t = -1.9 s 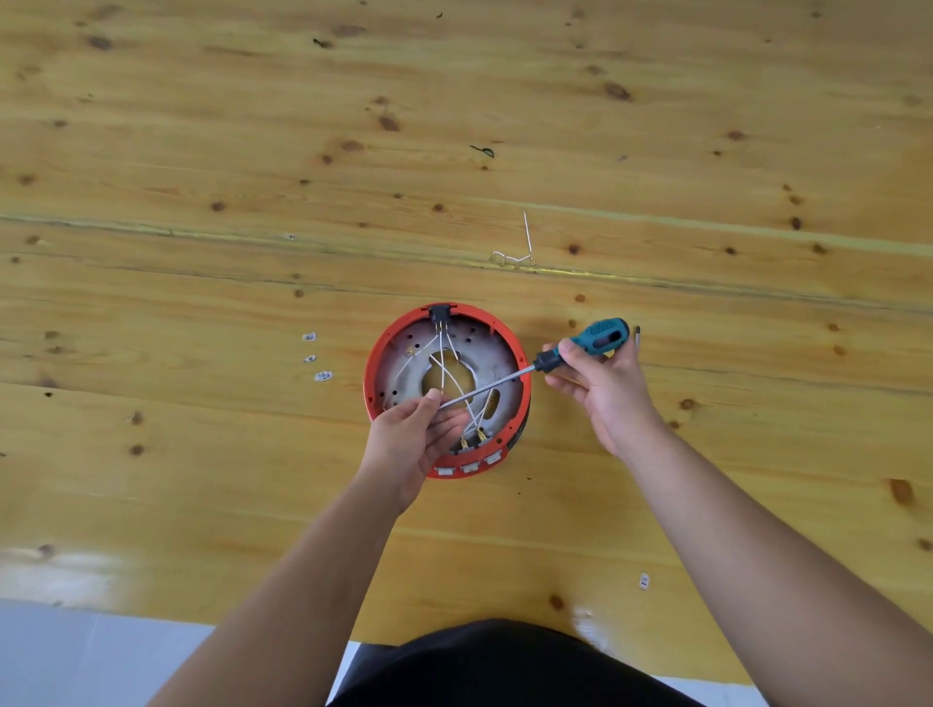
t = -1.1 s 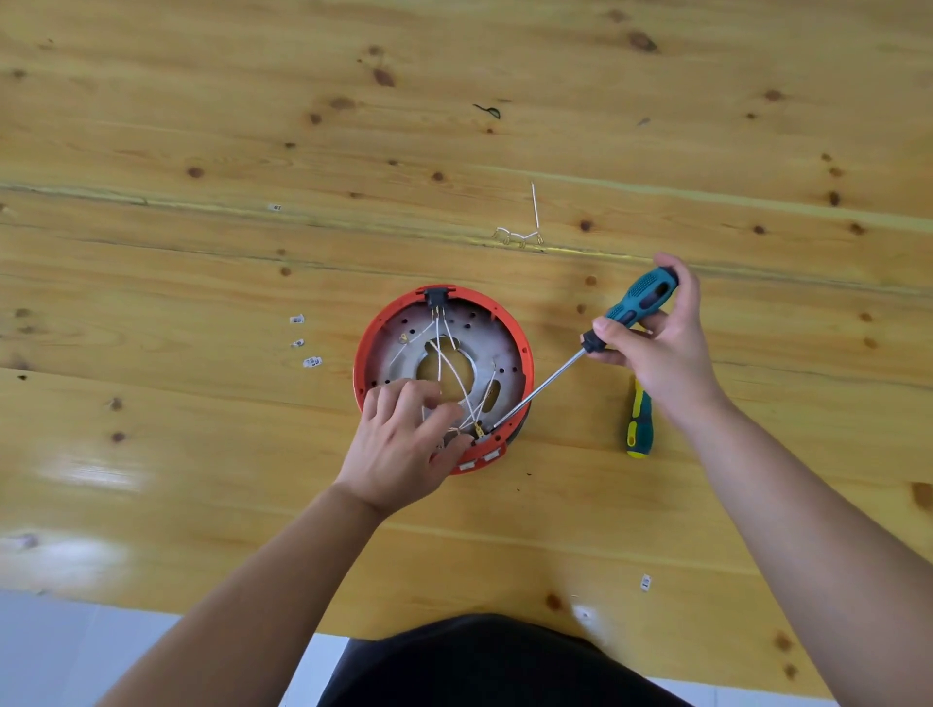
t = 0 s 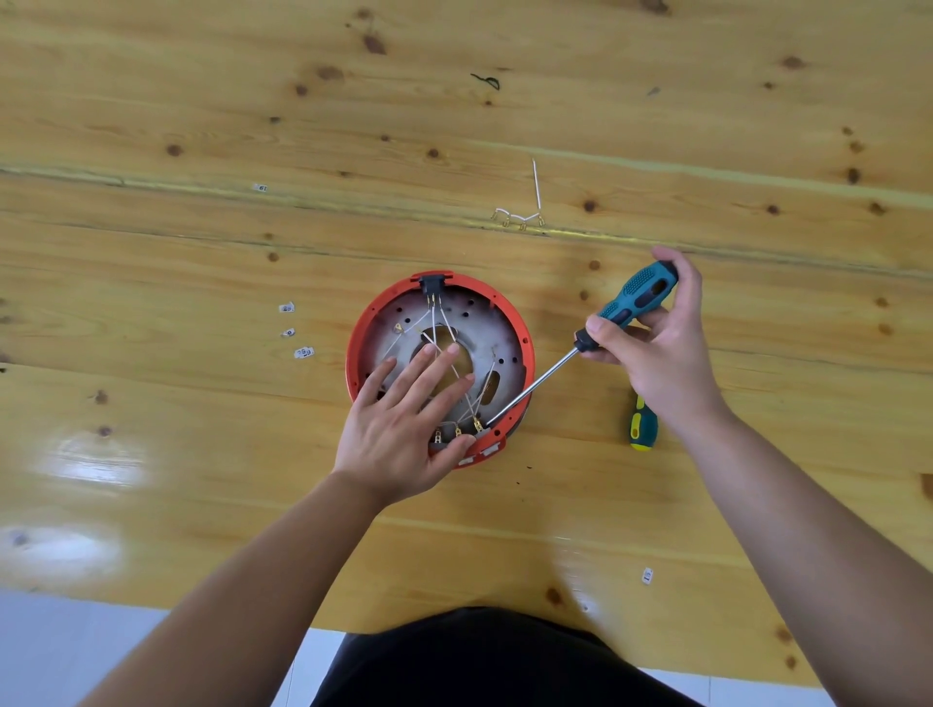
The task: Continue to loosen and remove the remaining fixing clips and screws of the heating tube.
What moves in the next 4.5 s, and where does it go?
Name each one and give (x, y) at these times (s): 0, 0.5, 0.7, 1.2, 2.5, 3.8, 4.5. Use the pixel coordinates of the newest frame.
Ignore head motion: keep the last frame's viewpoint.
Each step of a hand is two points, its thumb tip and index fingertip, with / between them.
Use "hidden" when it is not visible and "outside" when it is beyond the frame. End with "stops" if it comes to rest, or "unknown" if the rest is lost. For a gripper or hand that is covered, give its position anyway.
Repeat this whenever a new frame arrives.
teal and black screwdriver: (588, 338) (594, 336) (593, 339) (593, 340) (591, 344) (600, 363) (608, 379)
right hand: (594, 322)/(645, 256) (599, 317)/(652, 257) (598, 319)/(650, 264) (600, 321)/(653, 264) (598, 328)/(653, 263) (614, 345)/(680, 288) (625, 371)/(688, 328)

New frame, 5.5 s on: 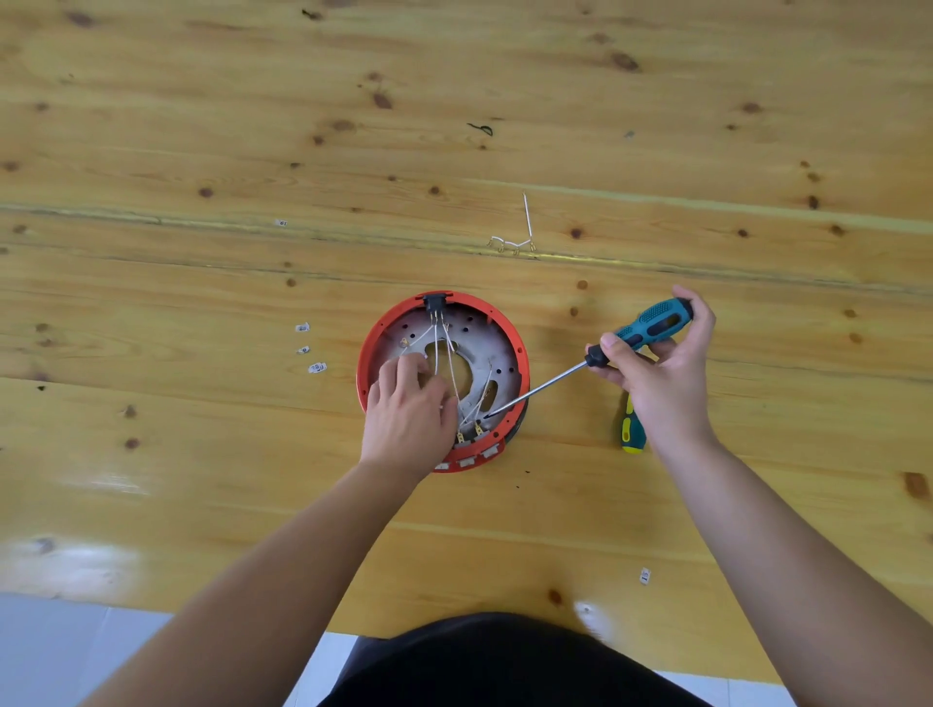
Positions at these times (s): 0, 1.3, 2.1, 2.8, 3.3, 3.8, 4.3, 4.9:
teal and black screwdriver: (596, 356) (573, 378) (578, 344) (576, 265) (575, 269) (547, 310) (571, 340) (560, 338)
long white wire: hidden (492, 330) (534, 287) (541, 218) stops
left hand: (442, 403)/(437, 402) (493, 353)/(498, 371) (472, 315)/(470, 305) (440, 308)/(430, 286) (439, 307)/(427, 283) (428, 459)/(428, 413) (442, 459)/(438, 421) (463, 441)/(455, 415)
right hand: (607, 339)/(666, 291) (530, 327)/(539, 324) (533, 295)/(549, 297) (543, 234)/(552, 232) (547, 221)/(559, 226) (564, 249)/(560, 263) (592, 291)/(616, 288) (571, 284)/(599, 283)

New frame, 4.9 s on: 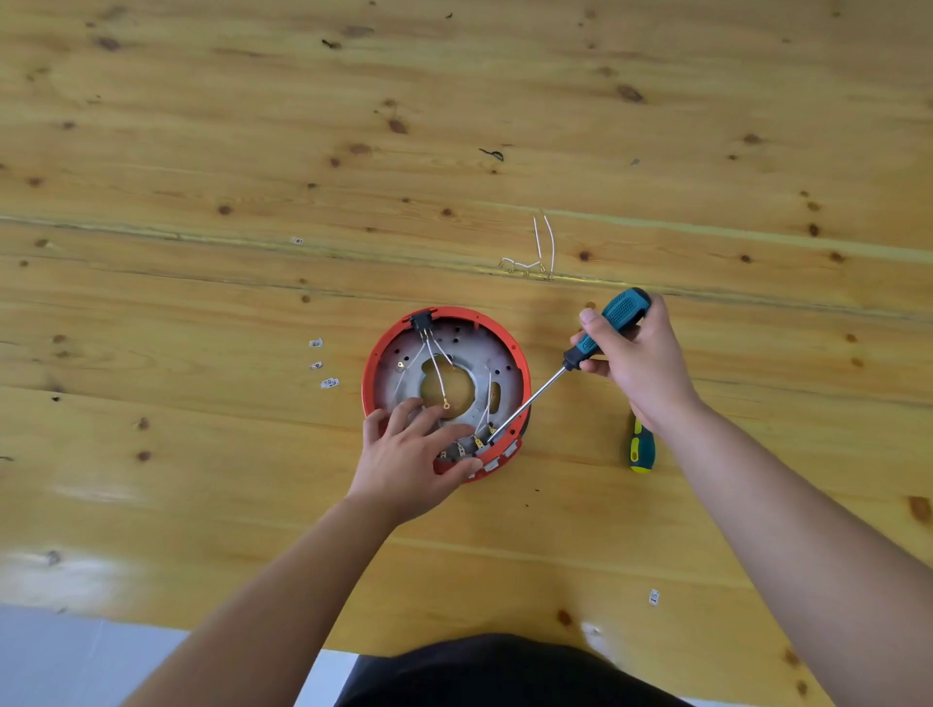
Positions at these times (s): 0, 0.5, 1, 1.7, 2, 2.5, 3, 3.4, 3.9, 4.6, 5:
teal and black screwdriver: (573, 359) (578, 364) (581, 376) (592, 397) (593, 402) (593, 384) (569, 391) (568, 393) (571, 399) (565, 395) (569, 407)
left hand: (476, 458)/(467, 432) (485, 454)/(467, 437) (486, 459)/(469, 436) (486, 461)/(469, 435) (485, 460)/(467, 433) (485, 464)/(465, 432) (464, 475)/(465, 429) stops
right hand: (584, 307)/(611, 306) (592, 315)/(616, 317) (601, 329)/(622, 332) (625, 360)/(645, 352) (627, 369)/(646, 361) (627, 348)/(649, 343) (592, 345)/(619, 341) (589, 344)/(619, 350) (591, 361)/(619, 355) (581, 350)/(620, 356) (595, 375)/(628, 367)

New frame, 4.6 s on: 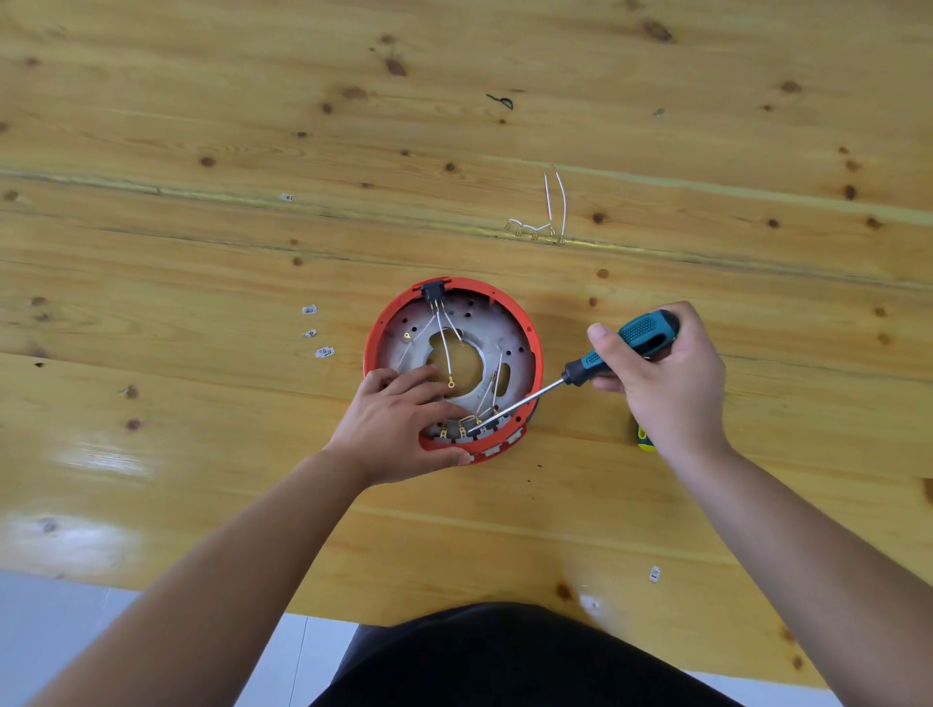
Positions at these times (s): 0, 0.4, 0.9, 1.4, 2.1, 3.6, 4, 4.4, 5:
teal and black screwdriver: (576, 373) (579, 387) (589, 397) (589, 394) (612, 350) (614, 331) (630, 273) (615, 263) (593, 266)
short bent white wire: (487, 391) (487, 391) (487, 391) (483, 391) (477, 383) (560, 255) (591, 216) (571, 209) (568, 205)
left hand: (471, 451)/(464, 412) (472, 452)/(464, 410) (468, 430)/(465, 411) (467, 406)/(455, 414) (458, 398)/(454, 413) (462, 306)/(461, 284) (457, 320)/(443, 270) (457, 322)/(444, 273) (452, 313)/(459, 290)
right hand: (596, 325)/(637, 332) (609, 352)/(646, 344) (624, 375)/(654, 357) (623, 366)/(653, 355) (645, 310)/(679, 302) (566, 269)/(588, 256) (598, 230)/(612, 227) (583, 218)/(604, 211) (586, 194)/(598, 197)

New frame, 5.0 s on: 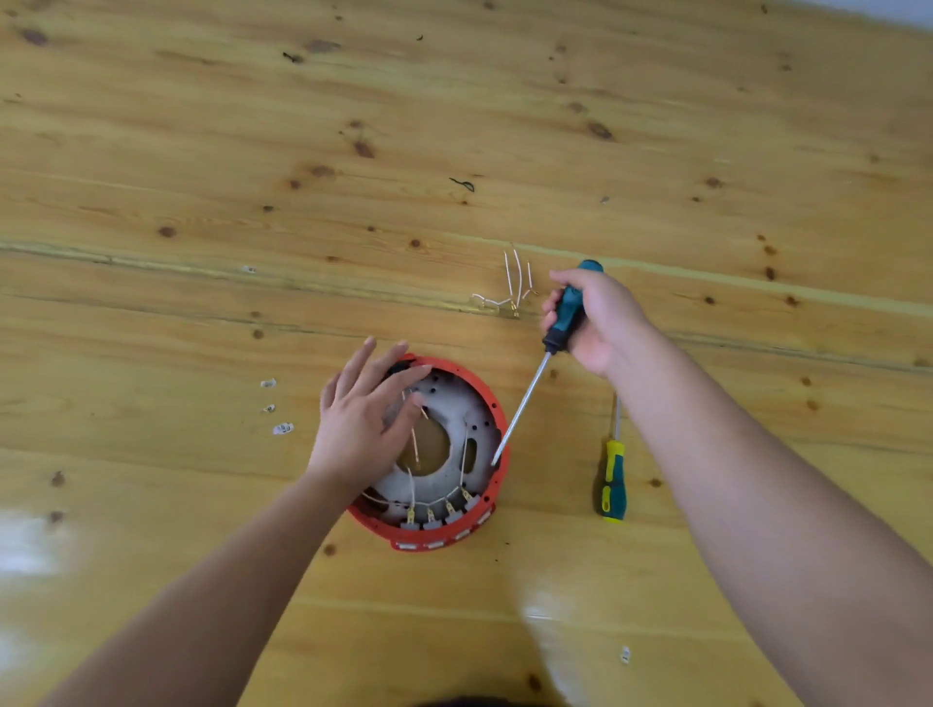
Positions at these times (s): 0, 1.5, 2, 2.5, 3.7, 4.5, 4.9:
round red-rimmed cooker base: (424, 452) (415, 446) (410, 442) stops
teal and black screwdriver: (553, 347) (532, 442) (544, 434) (531, 446) (538, 466) (538, 469) (540, 474)
left hand: (418, 394)/(425, 369) (427, 535)/(416, 475) (426, 528)/(418, 471) (425, 530)/(419, 474) stops
right hand: (544, 282)/(555, 284) (538, 429)/(582, 380) (554, 419)/(601, 376) (537, 428)/(586, 388) (549, 458)/(603, 417) (550, 461)/(604, 423) (555, 467)/(609, 431)

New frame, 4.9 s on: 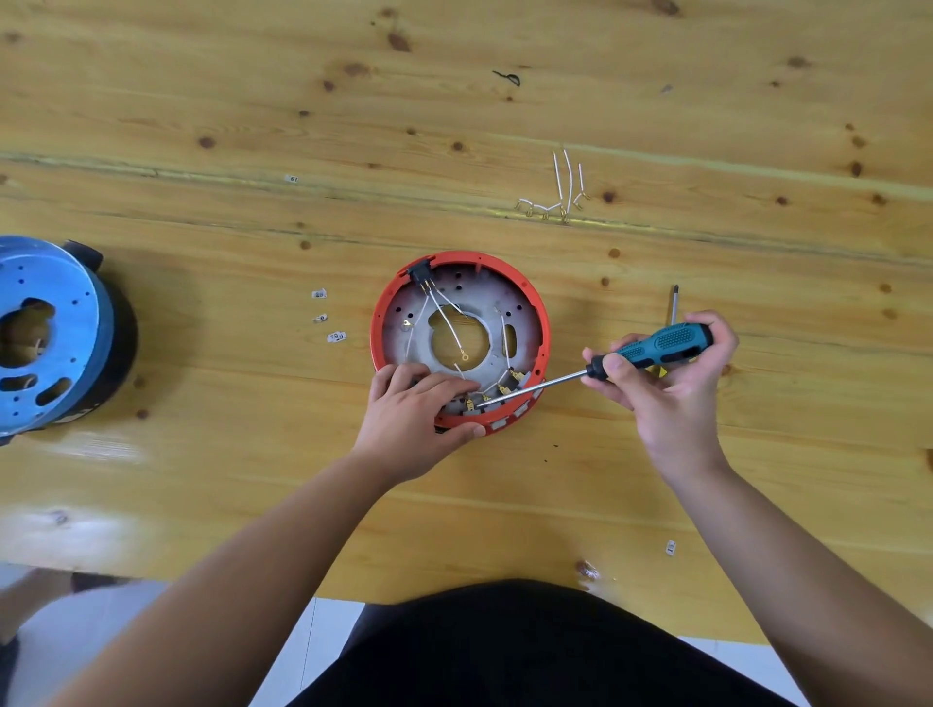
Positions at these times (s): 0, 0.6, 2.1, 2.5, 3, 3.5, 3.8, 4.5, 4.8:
round red-rimmed cooker base: (459, 344) (458, 343) (456, 341) (456, 341) (456, 341) (459, 351) (461, 352) (465, 360) (466, 364)
teal and black screwdriver: (598, 367) (599, 373) (604, 341) (585, 388) (590, 372) (634, 256) (621, 251) (598, 331) (549, 301)
short white wire: (461, 373) (461, 373) (488, 330) (516, 297) (536, 287) (607, 177) stops
left hand: (484, 421)/(473, 382) (485, 419)/(475, 380) (484, 348)/(475, 315) (520, 322)/(520, 323) (525, 298)/(528, 300) (461, 271)/(448, 244) (461, 279)/(448, 246) (473, 289)/(478, 253) (459, 342)/(467, 318)
right hand: (614, 360)/(675, 321) (615, 371)/(676, 335) (579, 293)/(585, 270) (520, 334)/(532, 338) (543, 317)/(559, 335) (605, 208)/(618, 204) (596, 207)/(607, 206) (511, 291)/(549, 296) (535, 328)/(552, 323)

